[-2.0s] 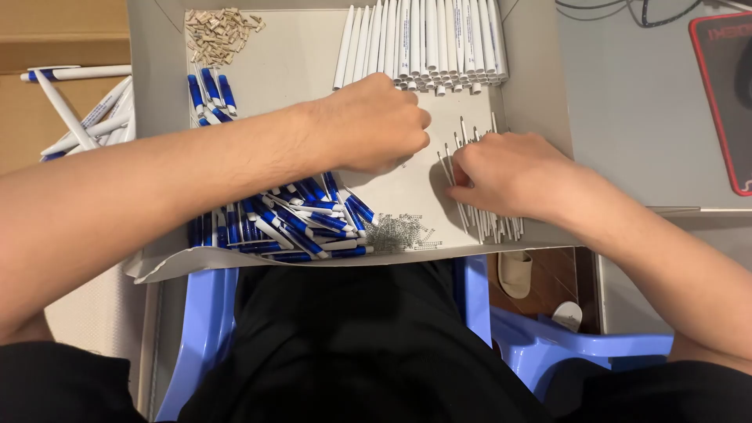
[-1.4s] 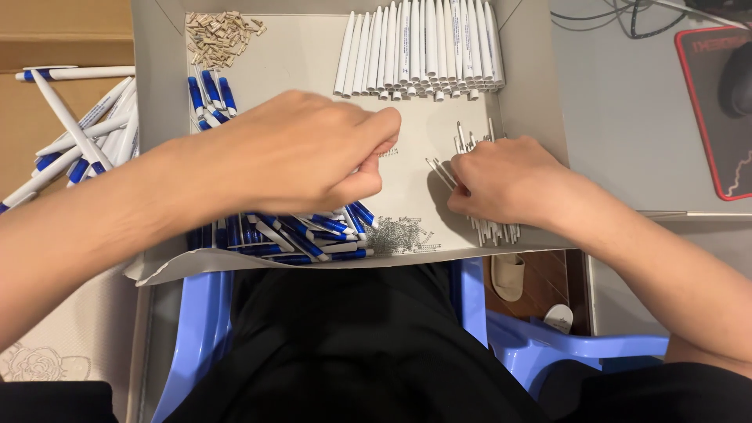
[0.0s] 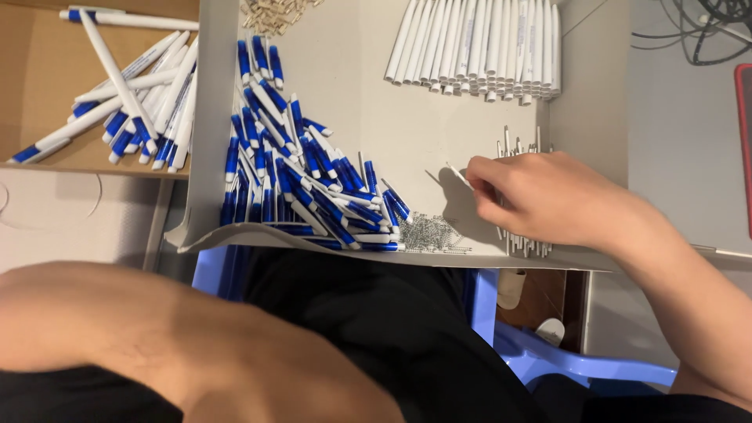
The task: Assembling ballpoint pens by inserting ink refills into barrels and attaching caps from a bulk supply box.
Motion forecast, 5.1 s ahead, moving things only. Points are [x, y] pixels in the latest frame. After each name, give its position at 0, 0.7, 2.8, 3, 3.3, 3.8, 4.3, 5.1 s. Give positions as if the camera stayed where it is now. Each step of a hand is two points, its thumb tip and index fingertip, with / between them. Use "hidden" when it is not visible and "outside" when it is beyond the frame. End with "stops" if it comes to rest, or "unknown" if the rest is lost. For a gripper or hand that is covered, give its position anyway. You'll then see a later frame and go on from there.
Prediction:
thin white ink refill: [463, 181] [454, 176] [471, 175] [470, 176] [470, 178] [468, 176] [473, 173] [466, 165]
small metal spring: hidden [405, 154] [455, 193] [454, 193] [454, 195] [452, 193] [453, 189] [451, 150]
white pen barrel: hidden hidden hidden hidden hidden hidden [381, 75] [415, 129]
left hand: [397, 165]/[403, 189] [394, 162]/[395, 158] unknown
right hand: [483, 200]/[497, 205] [467, 190]/[465, 190] [463, 192]/[464, 187] [465, 192]/[465, 190] [465, 193]/[464, 191] [460, 192]/[465, 188] [467, 186]/[467, 184] [473, 178]/[475, 175]

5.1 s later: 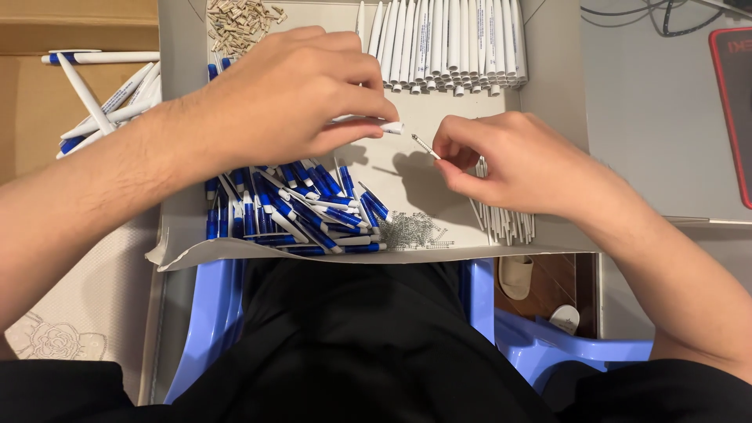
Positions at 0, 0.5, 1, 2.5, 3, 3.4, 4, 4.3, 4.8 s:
thin white ink refill: [436, 155] [436, 154] [457, 150] hidden hidden hidden hidden hidden hidden
white pen barrel: [378, 125] [386, 134] [397, 140] [436, 140] [434, 144] [433, 145] stops
left hand: [380, 135]/[386, 118] [382, 139]/[388, 129] [394, 150]/[402, 133] [230, 17]/[241, 11] [230, 34]/[218, 45] [259, 33]/[252, 34] [433, 112]/[437, 117] [440, 126]/[445, 131] [436, 125]/[440, 129]
right hand: [444, 168]/[446, 164] [446, 165]/[448, 167] [435, 149]/[422, 133] [431, 162]/[453, 168] [431, 165]/[442, 169] [431, 166]/[443, 170] [431, 169]/[448, 174] [432, 172]/[431, 169] [431, 172]/[430, 171]

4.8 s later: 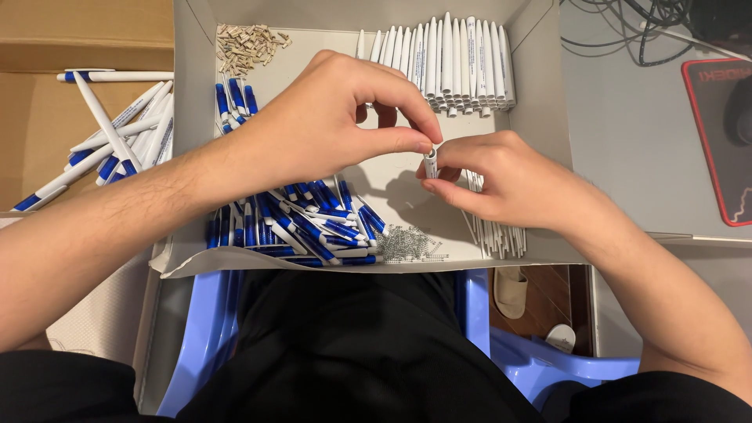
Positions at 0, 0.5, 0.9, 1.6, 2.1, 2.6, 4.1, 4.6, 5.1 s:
blue pen cap with white clip: hidden hidden hidden [274, 153] [274, 149] [272, 126] [402, 148] [366, 160] [366, 162]
left hand: [434, 143]/[438, 147] [434, 149]/[437, 148] [429, 155]/[443, 137] [275, 129]/[283, 136] [253, 134]/[275, 146] [265, 133]/[271, 130] [384, 145]/[405, 141] [353, 173]/[367, 157] [364, 179]/[374, 158]
right hand: [428, 187]/[428, 187] [427, 185]/[432, 186] [428, 186]/[433, 187] [427, 188]/[434, 192] [429, 189]/[442, 192] [428, 189]/[440, 193] [427, 193]/[453, 199] [428, 180]/[420, 178] [434, 168]/[416, 163]

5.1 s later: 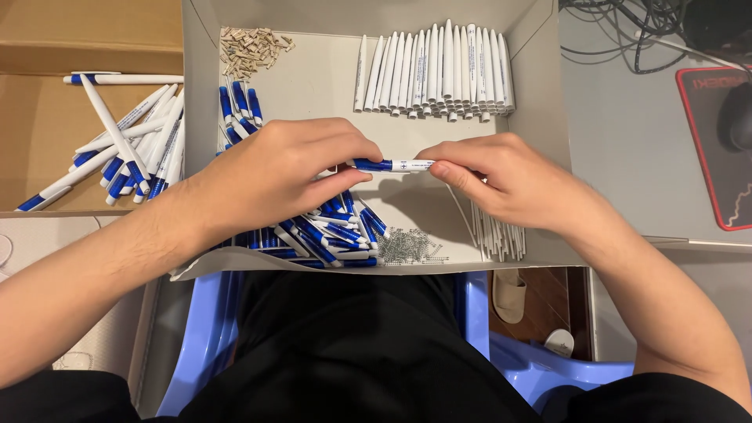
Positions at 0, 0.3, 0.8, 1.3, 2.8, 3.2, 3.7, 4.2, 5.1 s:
white pen barrel: [430, 166] [439, 166] [435, 160] [443, 154] [433, 164] [436, 159] [428, 165] stops
right hand: [435, 171]/[417, 166] [436, 178]/[428, 163] [437, 163]/[419, 154] [440, 161]/[439, 154] [433, 175]/[422, 159] [436, 167]/[430, 160] [440, 162]/[429, 164] stops

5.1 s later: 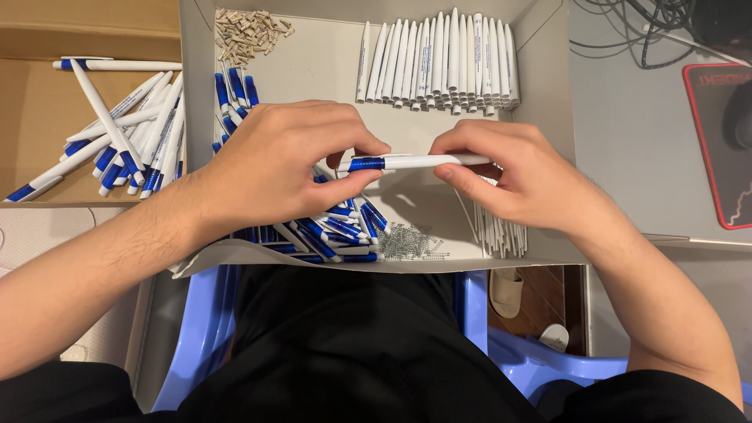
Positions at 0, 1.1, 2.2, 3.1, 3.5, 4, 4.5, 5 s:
white pen barrel: [436, 161] [436, 163] [431, 171] [64, 73] [129, 114] stops
blue pen cap with white clip: [364, 163] [363, 163] [365, 168] [25, 136] [102, 158] [135, 180] [135, 180] hidden
thin white ink refill: hidden hidden hidden hidden hidden [452, 187] [450, 168] [446, 170]
left hand: [378, 175]/[383, 155] [376, 172]/[380, 156] [373, 178]/[380, 159] [52, 128]/[24, 150] [122, 158]/[100, 171] [142, 108]/[130, 105] [299, 77]/[289, 89] [403, 209]/[394, 208]
right hand: [440, 169]/[433, 164] [440, 174]/[437, 164] [452, 166]/[446, 190] [456, 184]/[476, 190] [473, 189]/[488, 205] [473, 190]/[483, 203] [463, 185]/[473, 187] [461, 186]/[469, 190]

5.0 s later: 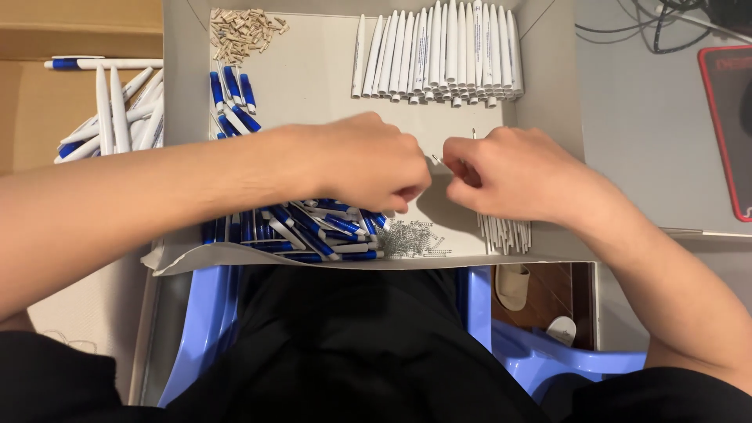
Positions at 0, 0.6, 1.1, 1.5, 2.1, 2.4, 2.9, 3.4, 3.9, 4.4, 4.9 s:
thin white ink refill: [443, 165] [445, 170] [455, 67] [415, 71] [416, 79] [412, 79] [416, 86] [419, 91] [421, 93] [427, 76] [419, 105]
small metal spring: hidden hidden hidden hidden hidden hidden hidden hidden [433, 206] [412, 162] [387, 112]
left hand: [399, 205]/[390, 204] [400, 222]/[397, 222] [399, 226]/[399, 230] [399, 225]/[399, 233] [408, 224]/[410, 233] [425, 224]/[420, 233] [408, 210]/[414, 226] [435, 217]/[416, 214] [421, 200]/[418, 205] [394, 151]/[392, 148] [389, 126]/[383, 143]
right hand: [459, 181]/[467, 184] [455, 184]/[466, 189] [473, 96]/[469, 93] [434, 85]/[425, 82] [431, 81]/[416, 100] [424, 79]/[409, 103] [425, 87]/[412, 109] [426, 90]/[411, 113] [427, 92]/[416, 114] [420, 84]/[425, 106] [396, 117]/[399, 125]

